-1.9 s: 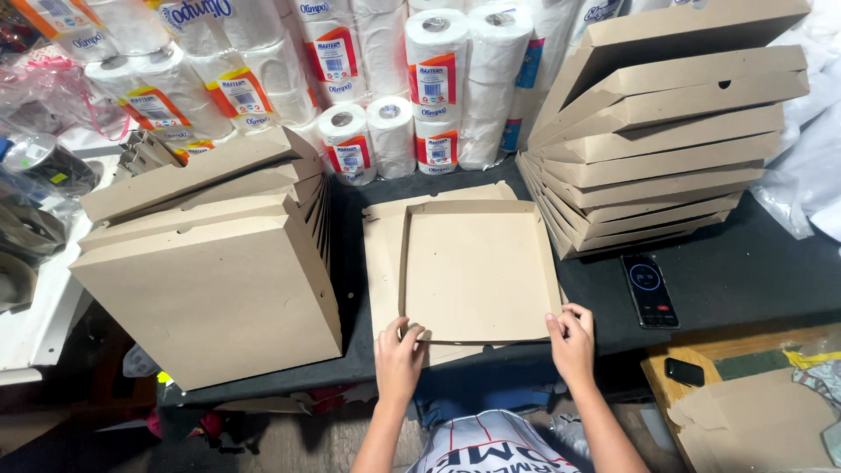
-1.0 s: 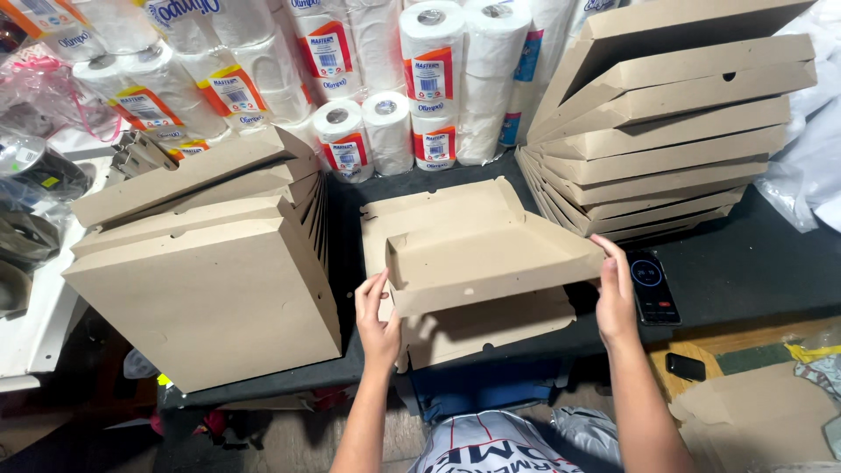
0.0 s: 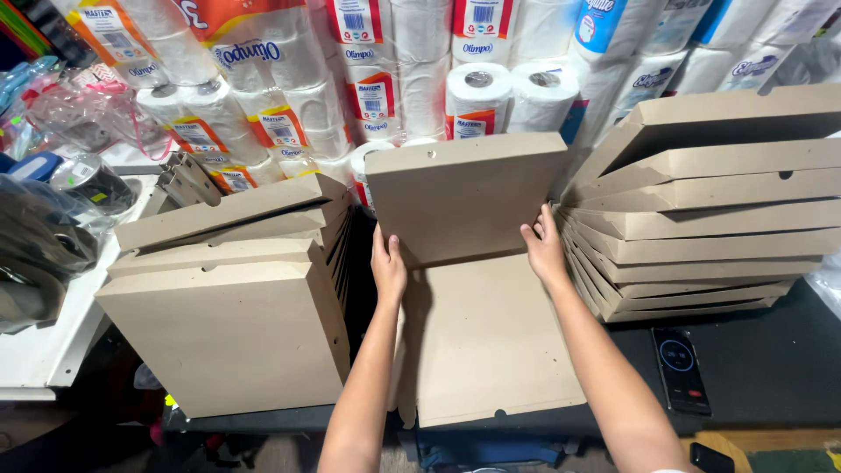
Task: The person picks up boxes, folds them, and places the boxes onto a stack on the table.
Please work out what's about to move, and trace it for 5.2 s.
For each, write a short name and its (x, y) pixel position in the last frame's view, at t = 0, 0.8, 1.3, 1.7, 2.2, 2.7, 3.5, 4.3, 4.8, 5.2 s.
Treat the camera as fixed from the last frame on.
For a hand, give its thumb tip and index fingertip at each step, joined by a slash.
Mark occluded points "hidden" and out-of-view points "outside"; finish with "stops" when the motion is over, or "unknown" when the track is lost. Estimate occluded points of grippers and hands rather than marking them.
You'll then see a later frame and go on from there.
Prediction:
brown cardboard pizza box tray: (465, 200) (450, 183) (455, 184) (442, 183) (448, 187) (495, 230) (763, 343) outside outside (833, 319)
left hand: (391, 235)/(378, 214) (386, 211)/(372, 199) (393, 205)/(378, 194) (389, 215)/(369, 207) (402, 222)/(373, 210) (433, 275)/(403, 250) (612, 383)/(607, 347) (778, 357)/(756, 334) (714, 369)/(704, 331) (571, 347)/(560, 321)
right hand: (522, 226)/(546, 205) (509, 209)/(531, 191) (516, 202)/(529, 197) (513, 215)/(525, 193) (503, 222)/(522, 202) (568, 289)/(595, 261) (808, 388)/outside (779, 377)/(819, 347) (779, 381)/(820, 360) (708, 362)/(726, 345)

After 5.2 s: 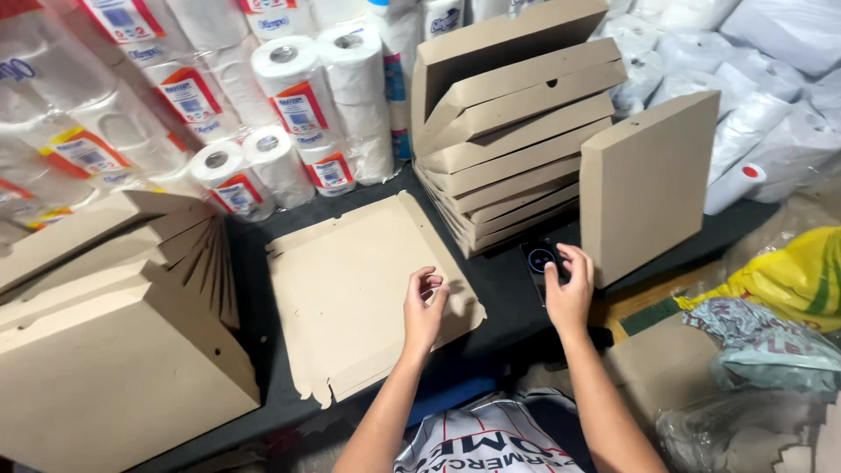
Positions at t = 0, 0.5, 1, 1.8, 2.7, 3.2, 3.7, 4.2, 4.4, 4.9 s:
left hand: (447, 289)/(434, 270) (334, 347)/(307, 334) (315, 356)/(300, 348) (338, 351)/(316, 338) (298, 356)/(250, 323) (336, 398)/(318, 371) (387, 367)/(388, 369) (389, 359)/(387, 362) (389, 362)/(389, 363) (387, 355)/(388, 357)
right hand: (551, 264)/(559, 245) (439, 299)/(448, 274) (435, 290)/(450, 268) (445, 276)/(457, 263) (450, 275)/(443, 228) (479, 330)/(451, 309) (463, 320)/(464, 322) (449, 320)/(454, 306) (455, 315)/(460, 311) (469, 315)/(467, 311)

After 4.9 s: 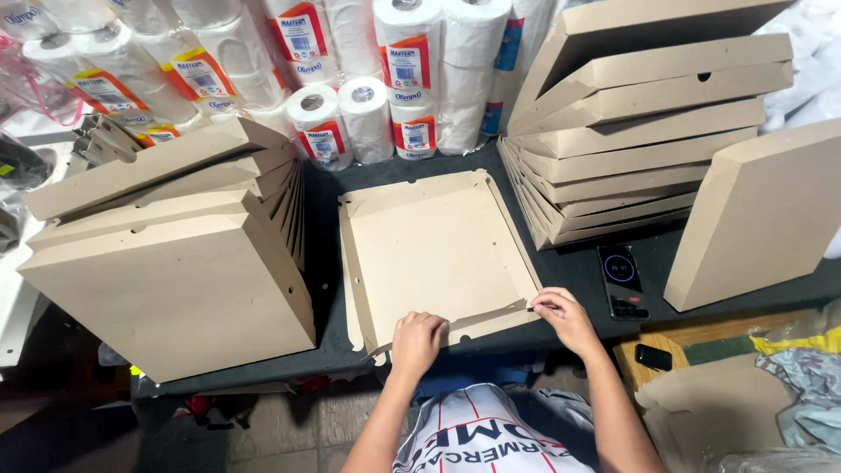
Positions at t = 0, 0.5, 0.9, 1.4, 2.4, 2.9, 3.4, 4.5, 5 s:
brown cardboard pizza box blank: (434, 258) (430, 258) (427, 256) (436, 267) (418, 256) (414, 254) (414, 252) (426, 260) (420, 252)
left hand: (445, 326)/(444, 328) (448, 327)/(448, 328) (450, 329)/(450, 329) (421, 370)/(427, 354) (473, 337)/(480, 334) (471, 334)/(478, 329) (464, 329)/(463, 327) (446, 355)/(458, 354) (458, 339)/(470, 330)
right hand: (535, 306)/(533, 301) (521, 303)/(520, 298) (516, 299)/(514, 292) (535, 282)/(540, 272) (483, 328)/(483, 310) (476, 329)/(476, 312) (479, 321)/(481, 311) (489, 302)/(503, 270) (470, 337)/(471, 315)

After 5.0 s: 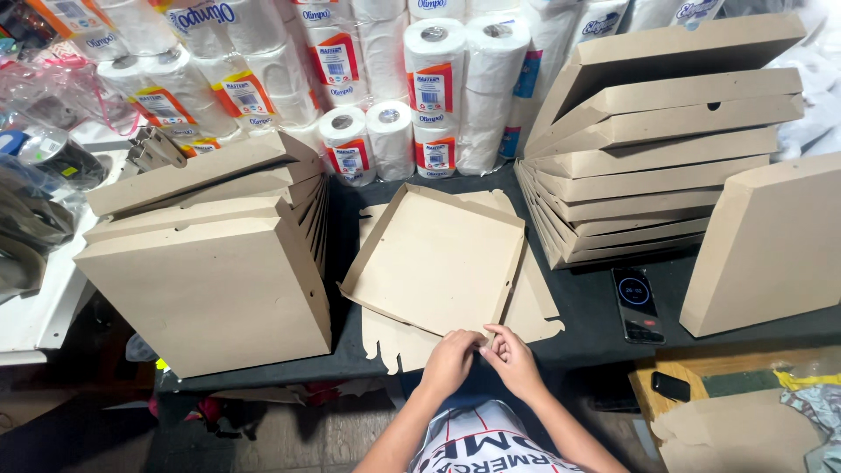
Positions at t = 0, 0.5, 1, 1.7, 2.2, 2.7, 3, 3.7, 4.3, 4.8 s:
left hand: (470, 350)/(482, 342) (466, 342)/(469, 340) (403, 330)/(411, 328) (446, 365)/(452, 367) (470, 348)/(474, 347) (464, 348)/(483, 341) (465, 338)/(465, 332) (476, 335)/(474, 338) (482, 337)/(482, 336) (418, 332)/(422, 328)
right hand: (482, 349)/(484, 328) (472, 341)/(475, 326) (514, 325)/(510, 325) (512, 307)/(524, 281) (484, 351)/(482, 356) (485, 347)/(486, 351) (478, 344)/(482, 328) (487, 340)/(489, 328) (494, 334)/(495, 326) (527, 314)/(522, 315)

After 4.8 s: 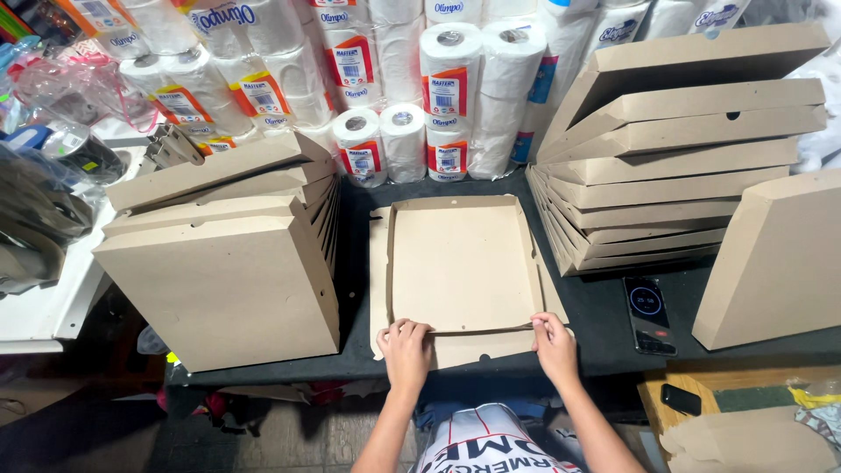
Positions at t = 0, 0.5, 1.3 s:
brown cardboard pizza box blank: (463, 265) (463, 272) (461, 311)
left hand: (426, 336)/(430, 332) (449, 369)/(470, 359) (404, 370)/(395, 350)
right hand: (536, 321)/(531, 322) (535, 310)/(549, 287) (537, 321)/(557, 285)

